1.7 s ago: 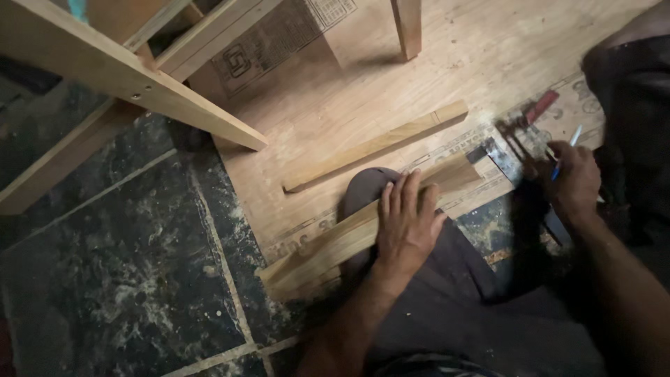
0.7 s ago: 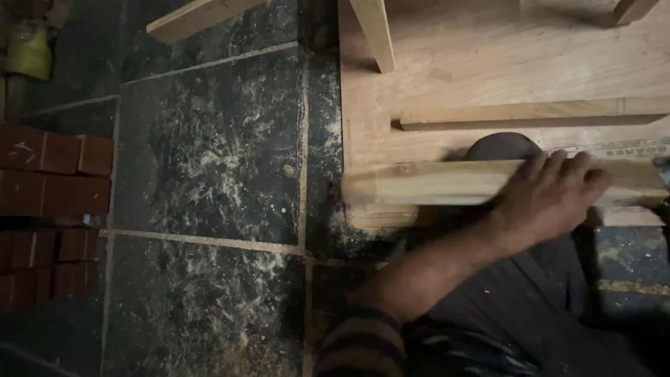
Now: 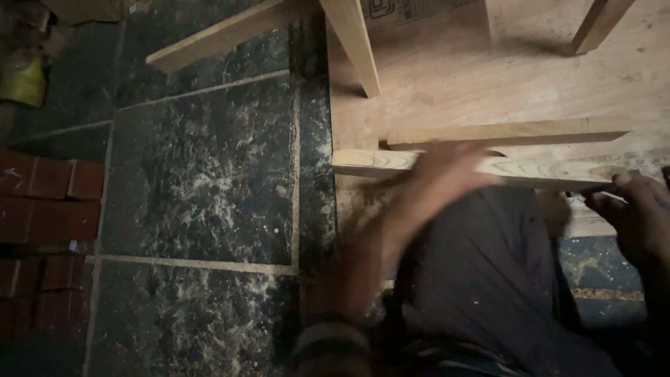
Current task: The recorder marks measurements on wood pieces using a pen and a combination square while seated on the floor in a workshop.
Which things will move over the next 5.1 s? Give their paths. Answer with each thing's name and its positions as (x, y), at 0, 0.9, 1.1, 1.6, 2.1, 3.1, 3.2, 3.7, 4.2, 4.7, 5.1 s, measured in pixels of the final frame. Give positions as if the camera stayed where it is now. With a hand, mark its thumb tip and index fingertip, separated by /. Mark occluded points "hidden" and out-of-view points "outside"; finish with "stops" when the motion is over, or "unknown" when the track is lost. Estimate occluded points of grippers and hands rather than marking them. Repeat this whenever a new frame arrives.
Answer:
pale wide wood piece: (487, 170) (528, 96) (535, 87) (501, 114) (494, 116) (466, 124) (464, 120) (469, 123) (464, 114) (459, 111) (458, 111)
blue and white pen: hidden hidden hidden (652, 115) (641, 118) (620, 114) (617, 111) outside (668, 171) (652, 172) (655, 166)
left hand: (498, 187)/(486, 152) (369, 113)/(359, 85) (388, 109)/(377, 89) (382, 125)/(378, 116) (375, 126)/(372, 120) (358, 135)/(359, 130) (356, 136)/(357, 131) (393, 130)/(387, 110) (457, 119)/(449, 97) (450, 114)/(441, 100) (450, 116)/(441, 98)
right hand: (618, 176)/(599, 180) outside/(667, 113) outside/(667, 89) (629, 106)/(624, 107) (611, 109)/(617, 112) (603, 106)/(595, 116) (601, 105)/(597, 110) outside (650, 160)/(654, 153) (628, 169)/(642, 158) (628, 166)/(643, 153)

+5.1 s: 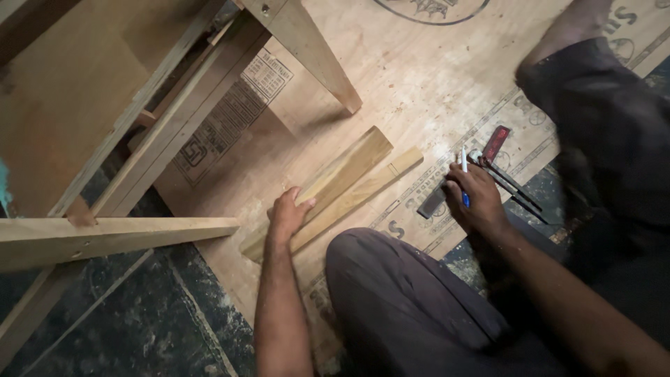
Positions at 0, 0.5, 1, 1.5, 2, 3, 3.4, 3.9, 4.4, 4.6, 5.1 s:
pale wide wood piece: (318, 193) (323, 187) (320, 184) (330, 182) (345, 181) (354, 188) (350, 193) (361, 189) (346, 198) (346, 198) (358, 185)
blue and white pen: (464, 176) (466, 180) (467, 179) (469, 184) (479, 184) (456, 141) (445, 144) (468, 133) (453, 144) (452, 144) (468, 133)
left hand: (314, 201)/(301, 189) (319, 201)/(311, 184) (317, 197)/(310, 184) (319, 193)/(312, 177) (328, 202)/(319, 186) (257, 254)/(250, 243) (257, 252)/(259, 249) (267, 253)/(267, 245) (263, 256)/(267, 250) (263, 256)/(265, 250) (266, 250)/(267, 245)
right hand: (449, 184)/(451, 170) (448, 187)/(452, 175) (450, 188)/(453, 176) (452, 190)/(454, 178) (462, 186)/(466, 177) (435, 152)/(445, 146) (423, 148)/(436, 144) (444, 137)/(446, 138) (434, 147)/(434, 152) (434, 148)/(436, 152) (448, 139)/(451, 140)

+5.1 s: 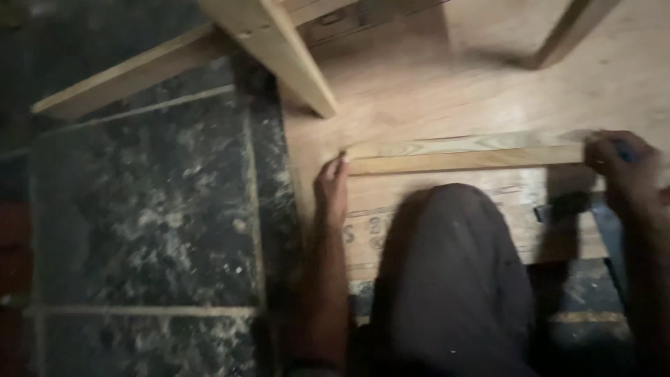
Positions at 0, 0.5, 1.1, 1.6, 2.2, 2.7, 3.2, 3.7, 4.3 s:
pale wide wood piece: (468, 143) (469, 147) (465, 147) (471, 146) (450, 137) (449, 136) (457, 136) stops
yellowish narrow wood strip: (468, 160) (468, 164) (464, 163) (469, 163) (445, 153) (443, 150) (451, 153) stops
blue and white pen: (622, 149) (618, 155) (614, 154) (639, 158) (664, 215) (661, 218) outside (669, 214) (615, 227)
dark metal try square: (607, 230) (607, 230) (607, 230) (607, 230) (607, 230) (607, 230) (607, 230) (604, 205) (595, 182)
red-handled sliding bevel gauge: outside outside outside outside (646, 187) (635, 186) (645, 176) (654, 167) (651, 172)
left hand: (344, 160)/(342, 156) (346, 160)/(344, 157) (343, 161)/(340, 158) (349, 159)/(337, 150) (416, 169)/(413, 131) (414, 167)/(411, 133) (449, 162)/(437, 110) (553, 205)/(541, 187) (542, 158)/(532, 139)
right hand: (594, 145)/(593, 147) (587, 149)/(590, 151) (582, 148)/(589, 146) (608, 152)/(609, 148) (633, 232)/(637, 222) (621, 231)/(637, 222) (645, 222)/(660, 208) (640, 210)/(657, 200) (593, 216)/(582, 212)

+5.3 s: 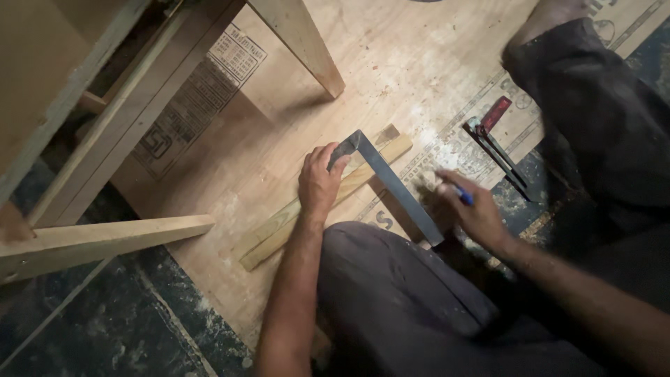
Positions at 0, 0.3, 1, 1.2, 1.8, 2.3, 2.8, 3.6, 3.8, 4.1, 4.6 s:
pale wide wood piece: (312, 195) (312, 195) (312, 195) (312, 195) (312, 195) (312, 195) (311, 186) (308, 205) (324, 278) (336, 289) (331, 292)
blue and white pen: (456, 190) (438, 156) (395, 150) (389, 138) (391, 146) (410, 180) (497, 172) (506, 194) (581, 226) (499, 253) (472, 251)
dark metal try square: (381, 168) (383, 167) (374, 165) (372, 165) (373, 164) (373, 167) (458, 183) (458, 229) stops
left hand: (348, 158)/(336, 144) (349, 159)/(336, 144) (347, 159)/(334, 144) (347, 159)/(334, 143) (348, 157)/(335, 142) (346, 154)/(334, 138) (329, 167)/(312, 163) (317, 207)/(302, 184) (339, 273)/(321, 244) (356, 290)/(344, 261) (353, 289)/(343, 262)
right hand: (441, 192)/(436, 178) (427, 157)/(426, 153) (383, 156)/(383, 145) (382, 148)/(379, 137) (381, 151)/(380, 140) (399, 196)/(401, 169) (481, 212)/(483, 179) (501, 202)/(503, 182) (548, 213)/(557, 211) (475, 247)/(473, 230) (448, 241)/(446, 228)

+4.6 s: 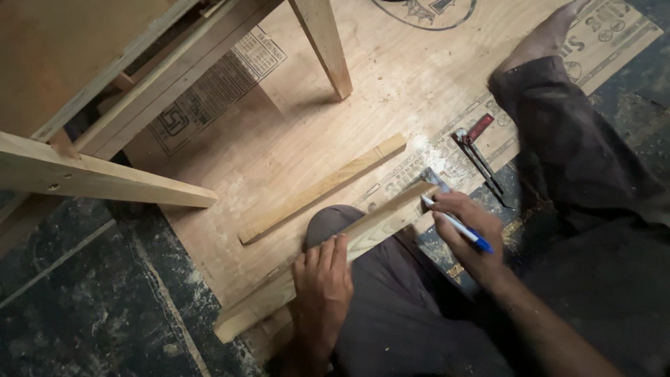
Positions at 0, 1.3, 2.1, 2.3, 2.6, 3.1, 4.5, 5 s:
pale wide wood piece: (329, 259) (341, 269) (344, 264) (344, 265) (348, 262) (344, 268) (335, 272) (326, 277)
blue and white pen: (459, 224) (499, 217) (494, 175) (501, 166) (534, 191) (524, 236) (431, 207) (422, 215)
red-handled sliding bevel gauge: (467, 139) (467, 139) (461, 137) (461, 126) (440, 136) (441, 321) (391, 245) (385, 250)
left hand: (349, 261)/(341, 233) (365, 280)/(358, 249) (378, 272)/(357, 232) (385, 271)/(359, 230) (385, 248)/(342, 201) (419, 351)/(427, 323) (385, 271)/(373, 250) (378, 276)/(367, 256)
right hand: (438, 216)/(437, 204) (476, 205)/(471, 197) (489, 176)/(490, 162) (489, 169)/(491, 153) (505, 189)/(499, 174) (486, 264)/(468, 260) (410, 207)/(406, 197) (399, 214)/(395, 204)

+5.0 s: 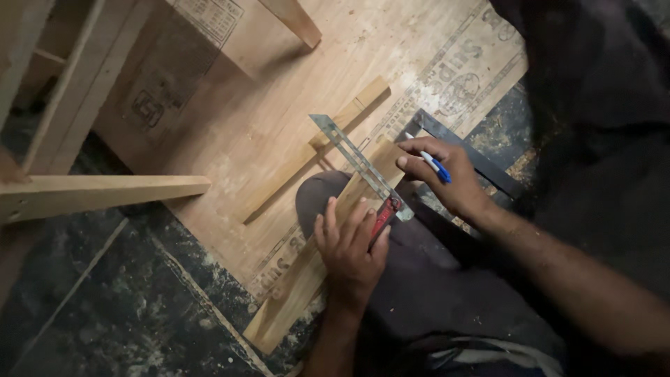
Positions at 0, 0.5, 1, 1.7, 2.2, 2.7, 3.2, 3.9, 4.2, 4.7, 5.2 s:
pale wide wood piece: (325, 243) (332, 241) (334, 241) (329, 248) (327, 250) (325, 251) (325, 253) (315, 249) stops
blue and white pen: (429, 159) (431, 162) (431, 164) (422, 174) (421, 175) (422, 174) (434, 164) (400, 158) (405, 179) (396, 151) (432, 179)
left hand: (386, 230)/(372, 211) (387, 231)/(374, 214) (387, 231)/(373, 215) (381, 237)/(365, 225) (381, 240)/(366, 226) (380, 240)/(366, 225) (380, 240)/(366, 225) (384, 237)/(371, 219) stops
right hand: (402, 162)/(399, 149) (405, 163)/(400, 152) (405, 164)/(400, 153) (396, 175)/(393, 161) (395, 177)/(391, 161) (395, 177)/(392, 161) (410, 160)/(402, 146) (384, 175)/(384, 170) (382, 182)/(377, 169) (379, 161)/(382, 154) (412, 173)/(409, 162)

